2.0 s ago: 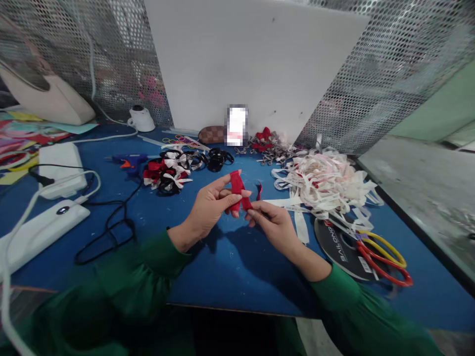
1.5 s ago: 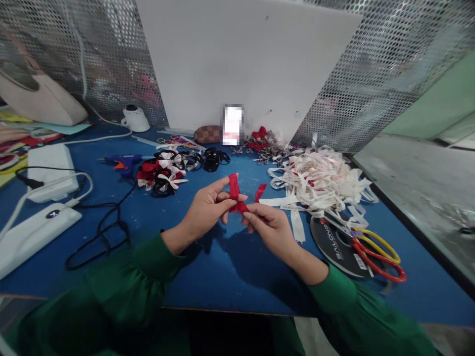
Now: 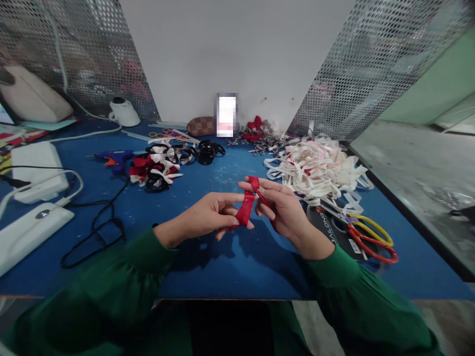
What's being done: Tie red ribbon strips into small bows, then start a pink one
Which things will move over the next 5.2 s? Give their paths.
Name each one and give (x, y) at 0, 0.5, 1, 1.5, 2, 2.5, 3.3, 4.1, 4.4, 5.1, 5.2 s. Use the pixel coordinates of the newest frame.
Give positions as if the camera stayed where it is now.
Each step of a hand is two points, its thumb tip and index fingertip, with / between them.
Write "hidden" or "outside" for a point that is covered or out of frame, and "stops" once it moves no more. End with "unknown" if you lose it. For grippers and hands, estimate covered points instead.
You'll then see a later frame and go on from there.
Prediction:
red ribbon strip: (248, 202) (247, 196) (236, 188) (231, 185) (236, 189) (238, 192) (238, 196) (245, 201) (243, 198) (246, 202) (245, 203)
left hand: (245, 224)/(260, 200) (244, 217)/(256, 191) (237, 201)/(241, 172) (233, 194)/(233, 164) (232, 200)/(240, 174) (237, 204)/(243, 183) (242, 206)/(245, 185) (251, 219)/(259, 204) (244, 218)/(256, 201) (249, 215)/(251, 188) (250, 215)/(252, 188)
right hand: (258, 189)/(248, 181) (253, 204)/(245, 172) (241, 197)/(243, 199) (239, 204)/(233, 207) (242, 204)/(235, 209) (241, 203)/(235, 207) (255, 198)/(251, 192) (246, 211)/(237, 208) (242, 217)/(230, 211) (244, 201)/(240, 189) (240, 207)/(234, 199)

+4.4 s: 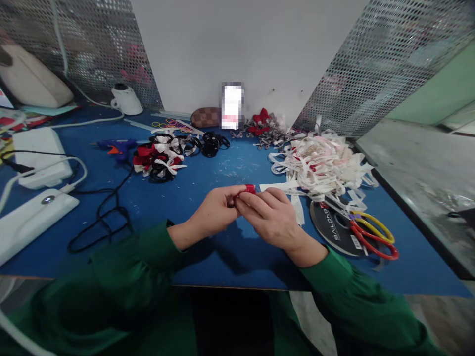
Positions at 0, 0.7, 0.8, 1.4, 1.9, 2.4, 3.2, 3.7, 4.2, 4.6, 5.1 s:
left hand: (249, 211)/(262, 194) (255, 207)/(257, 181) (256, 208)/(258, 181) (250, 201)/(251, 176) (247, 195)/(247, 172) (244, 198)/(250, 180) (246, 204)/(256, 195) (252, 207)/(257, 182) (252, 200)/(252, 175) (247, 194)/(246, 175) (249, 205)/(258, 189)
right hand: (247, 209)/(235, 203) (250, 193)/(245, 182) (245, 200)/(239, 191) (257, 185)/(258, 187) (257, 186)/(255, 191) (254, 196)/(250, 198) (245, 202)/(240, 200) (256, 188)/(254, 176) (244, 197)/(246, 206) (265, 182)/(266, 200) (272, 192)/(273, 212)

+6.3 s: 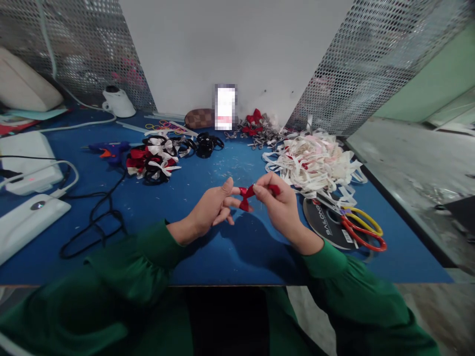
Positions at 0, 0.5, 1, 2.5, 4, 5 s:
left hand: (236, 178)/(249, 195) (240, 191)/(237, 203) (242, 190)/(235, 199) (242, 194)/(236, 198) (242, 194)/(238, 197) (237, 194)/(239, 196)
right hand: (253, 187)/(256, 195) (255, 185)/(259, 192) (255, 180)/(261, 189) (242, 196)/(244, 199) (246, 194)/(243, 189) (244, 203)/(241, 203)

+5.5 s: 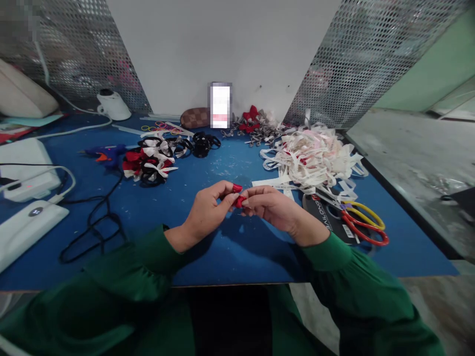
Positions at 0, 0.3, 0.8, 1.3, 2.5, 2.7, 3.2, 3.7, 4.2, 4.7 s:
red ribbon strip: (238, 195) (238, 192) (241, 189) (232, 191) (235, 189) (233, 192) (225, 195) (228, 195) (223, 191) (223, 192)
left hand: (237, 194)/(240, 195) (238, 189)/(244, 191) (238, 195)/(244, 191) (230, 183)/(238, 186) (241, 190)/(243, 188) (237, 185)/(242, 189) (227, 180)/(231, 189) (229, 177)/(229, 198) (235, 187)/(229, 203) (233, 186)/(227, 197)
right hand: (242, 205)/(241, 203) (242, 197)/(242, 197) (240, 191)/(243, 194) (239, 195)/(240, 192) (236, 190)/(240, 203) (235, 193)/(237, 204) (231, 206)/(236, 218) (239, 202)/(245, 217) (238, 195)/(236, 209) (228, 214)/(229, 222)

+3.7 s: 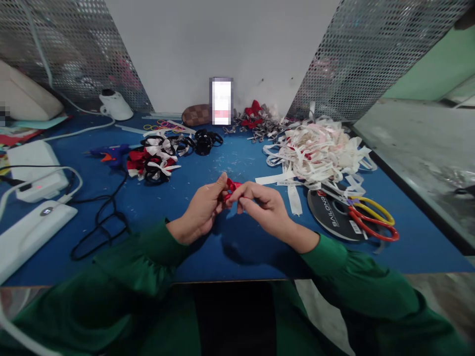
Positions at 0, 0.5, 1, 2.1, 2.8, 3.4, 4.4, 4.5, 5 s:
red ribbon strip: (231, 192) (226, 188) (226, 189) (225, 186) (234, 184) (236, 208) (238, 190) (238, 189) (237, 186)
left hand: (232, 173)/(232, 195) (238, 184)/(233, 200) (236, 183)/(231, 194) (234, 177)/(235, 188) (236, 188)/(243, 181) (233, 201)/(241, 188) (231, 201)/(243, 177) (230, 202)/(244, 176) (240, 188)/(237, 199)
right hand: (243, 198)/(249, 214) (241, 192)/(239, 206) (232, 211)/(233, 219) (237, 203)/(232, 214) (237, 192)/(238, 200) (233, 189)/(235, 201) (242, 198)/(241, 202) (241, 194)/(241, 201) (236, 195)/(236, 205)

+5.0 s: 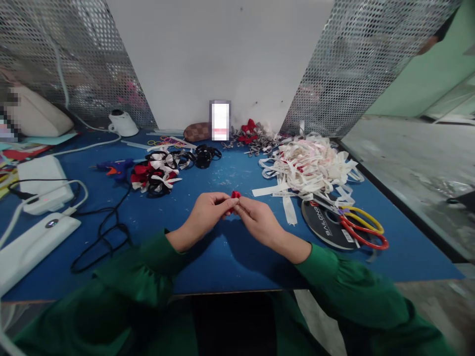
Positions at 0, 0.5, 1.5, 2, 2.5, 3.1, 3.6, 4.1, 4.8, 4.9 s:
red ribbon strip: (235, 197) (229, 204) (230, 209) (232, 210) (234, 211) (240, 201) (238, 204) (239, 195) stops
left hand: (238, 199)/(236, 209) (237, 203)/(229, 208) (239, 204)/(234, 204) (235, 201)/(236, 196) (232, 203)/(239, 195) (234, 203)/(238, 188) (233, 203)/(237, 186) (243, 202)/(239, 200) (239, 197)/(237, 207) (239, 200)/(237, 206)
right hand: (234, 205)/(235, 215) (234, 215)/(234, 222) (231, 211)/(240, 222) (229, 211)/(232, 210) (231, 212)/(235, 211) (236, 199)/(241, 205) (238, 199)/(241, 205) (241, 195)/(242, 199) (235, 200)/(241, 205) (235, 202)/(240, 207)

